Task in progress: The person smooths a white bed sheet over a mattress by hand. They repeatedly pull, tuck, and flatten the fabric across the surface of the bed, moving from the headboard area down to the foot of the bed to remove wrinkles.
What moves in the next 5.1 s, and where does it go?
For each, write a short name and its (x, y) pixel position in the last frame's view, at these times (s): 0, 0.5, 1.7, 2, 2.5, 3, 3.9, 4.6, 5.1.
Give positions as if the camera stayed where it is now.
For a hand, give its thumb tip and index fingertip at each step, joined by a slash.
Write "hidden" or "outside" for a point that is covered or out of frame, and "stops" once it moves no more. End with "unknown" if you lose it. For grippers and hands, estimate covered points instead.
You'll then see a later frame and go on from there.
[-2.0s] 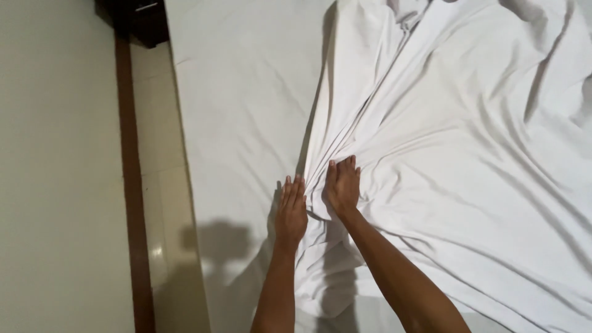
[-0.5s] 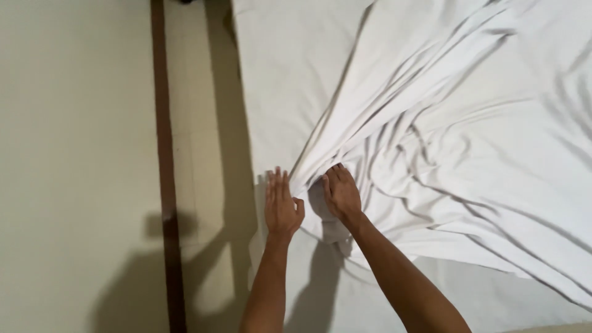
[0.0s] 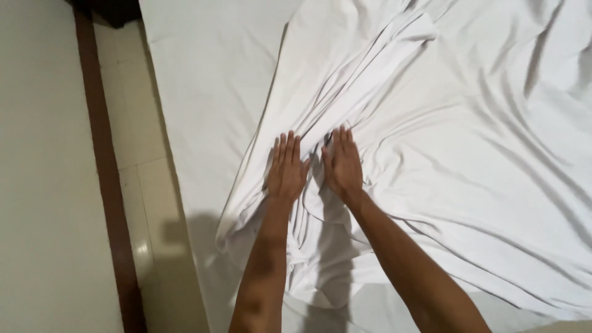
white crumpled bed sheet: (444, 111) (435, 116) (383, 111) (386, 106) (416, 138) (473, 145) (467, 118) (472, 128) (469, 130)
left hand: (308, 158)/(294, 135) (311, 155)/(306, 130) (223, 206)/(220, 183) (226, 203)/(218, 182) (297, 208)/(285, 184) (325, 212)/(320, 188) (358, 133)/(348, 111) (333, 217)/(339, 194) (315, 242)/(316, 216)
right hand: (323, 148)/(335, 130) (318, 131)/(343, 110) (227, 181)/(229, 159) (225, 178)/(228, 154) (297, 204)/(299, 178) (358, 211)/(359, 189) (432, 125)/(439, 105) (370, 216)/(377, 191) (375, 222)/(375, 208)

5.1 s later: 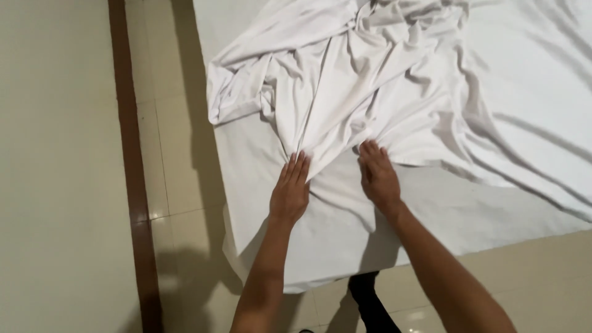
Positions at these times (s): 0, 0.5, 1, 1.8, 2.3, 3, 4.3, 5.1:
white crumpled bed sheet: (444, 60) (431, 60) (443, 33) (466, 57) (473, 55) (477, 52) (453, 34) (469, 47)
left hand: (305, 180)/(305, 154) (328, 143)/(322, 113) (307, 130)/(305, 105) (240, 177)/(242, 155) (210, 192)/(212, 171) (268, 176)/(258, 153) (259, 147)/(247, 130) (259, 155)/(253, 139)
right hand: (361, 159)/(361, 146) (355, 139)/(359, 120) (352, 116)/(355, 101) (327, 172)/(326, 153) (332, 185)/(323, 165) (318, 180)/(313, 163) (299, 143)/(305, 116) (317, 145)/(320, 123)

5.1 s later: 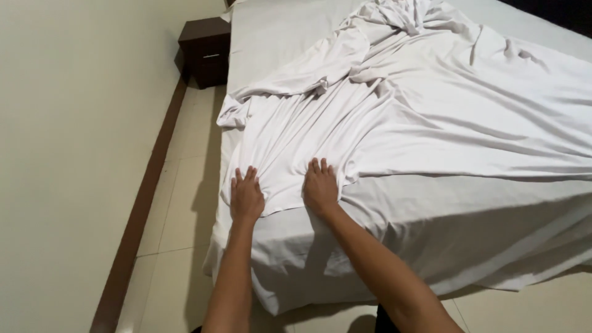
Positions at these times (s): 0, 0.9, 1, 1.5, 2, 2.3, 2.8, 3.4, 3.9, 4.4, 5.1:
white crumpled bed sheet: (426, 102) (437, 103) (436, 101) (427, 94) (421, 99) (423, 104) (415, 98) (413, 98) (421, 107) (410, 104) (417, 97)
left hand: (256, 179)/(254, 168) (315, 219)/(304, 200) (303, 188)/(290, 173) (280, 174)/(276, 161) (285, 212)/(284, 200) (296, 219)/(293, 205) (282, 167)/(272, 149) (277, 174)/(275, 165) (288, 214)/(286, 201) (285, 159)/(276, 147) (284, 163)/(281, 151)
right hand: (308, 179)/(313, 162) (335, 199)/(350, 176) (317, 185)/(332, 163) (315, 173)/(320, 162) (336, 201)/(337, 186) (331, 200)/(345, 180) (312, 171)/(320, 154) (318, 174)/(320, 162) (338, 209)/(337, 192) (301, 162)/(311, 151) (307, 160)/(304, 149)

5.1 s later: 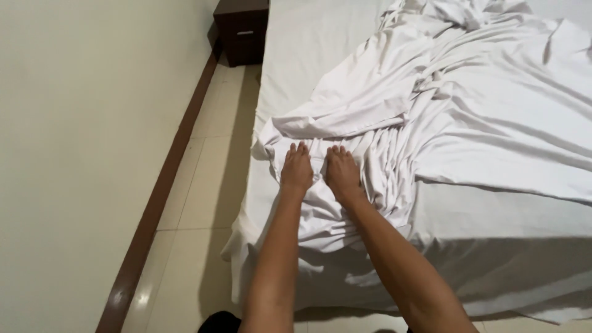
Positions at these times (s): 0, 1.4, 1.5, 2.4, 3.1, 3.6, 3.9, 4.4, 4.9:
white crumpled bed sheet: (467, 104) (462, 116) (463, 108) (468, 104) (459, 106) (469, 104) (475, 98) stops
left hand: (307, 162)/(305, 148) (342, 177)/(325, 149) (344, 173)/(331, 148) (328, 187)/(318, 166) (263, 200)/(250, 184) (269, 184)/(252, 167) (326, 180)/(312, 158) (314, 177)/(308, 160) (311, 180)/(307, 165)
right hand: (333, 162)/(331, 149) (360, 172)/(380, 157) (352, 161)/(383, 152) (329, 167)/(335, 143) (261, 187)/(258, 161) (271, 179)/(267, 167) (330, 179)/(342, 157) (347, 172)/(351, 157) (354, 178)/(355, 164)

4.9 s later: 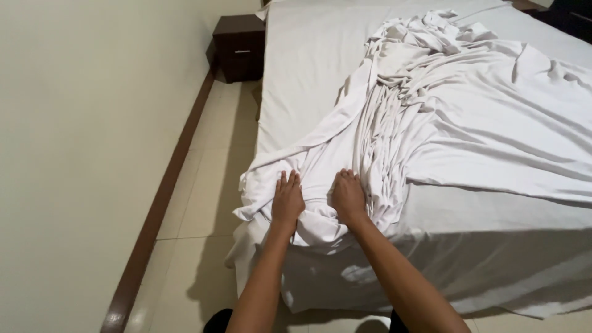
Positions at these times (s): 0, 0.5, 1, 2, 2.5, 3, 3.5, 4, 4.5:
white crumpled bed sheet: (449, 116) (445, 120) (488, 121) stops
left hand: (300, 187)/(297, 174) (297, 173)/(287, 153) (247, 144)/(232, 127) outside outside outside outside outside outside
right hand: (339, 186)/(340, 173) (322, 171)/(330, 160) (316, 138)/(320, 127) outside outside outside outside outside outside

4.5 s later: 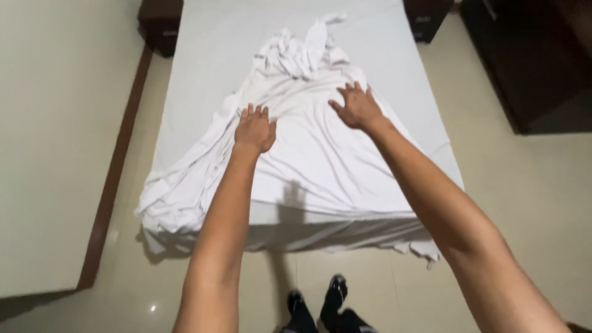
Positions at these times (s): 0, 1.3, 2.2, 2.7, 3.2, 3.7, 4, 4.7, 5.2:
left hand: (278, 118)/(266, 105) (299, 187)/(287, 173) (288, 179)/(276, 167) (279, 180)/(274, 170) (276, 171)/(263, 161) (277, 179)/(266, 168) (282, 184)/(272, 173) (291, 165)/(287, 152) (290, 169)/(291, 160)
right hand: (332, 99)/(342, 85) (300, 194)/(310, 179) (302, 182)/(312, 164) (303, 184)/(305, 171) (304, 175)/(303, 166) (307, 180)/(306, 170) (310, 182)/(310, 172) (312, 176)/(313, 166) (315, 172)/(316, 163)

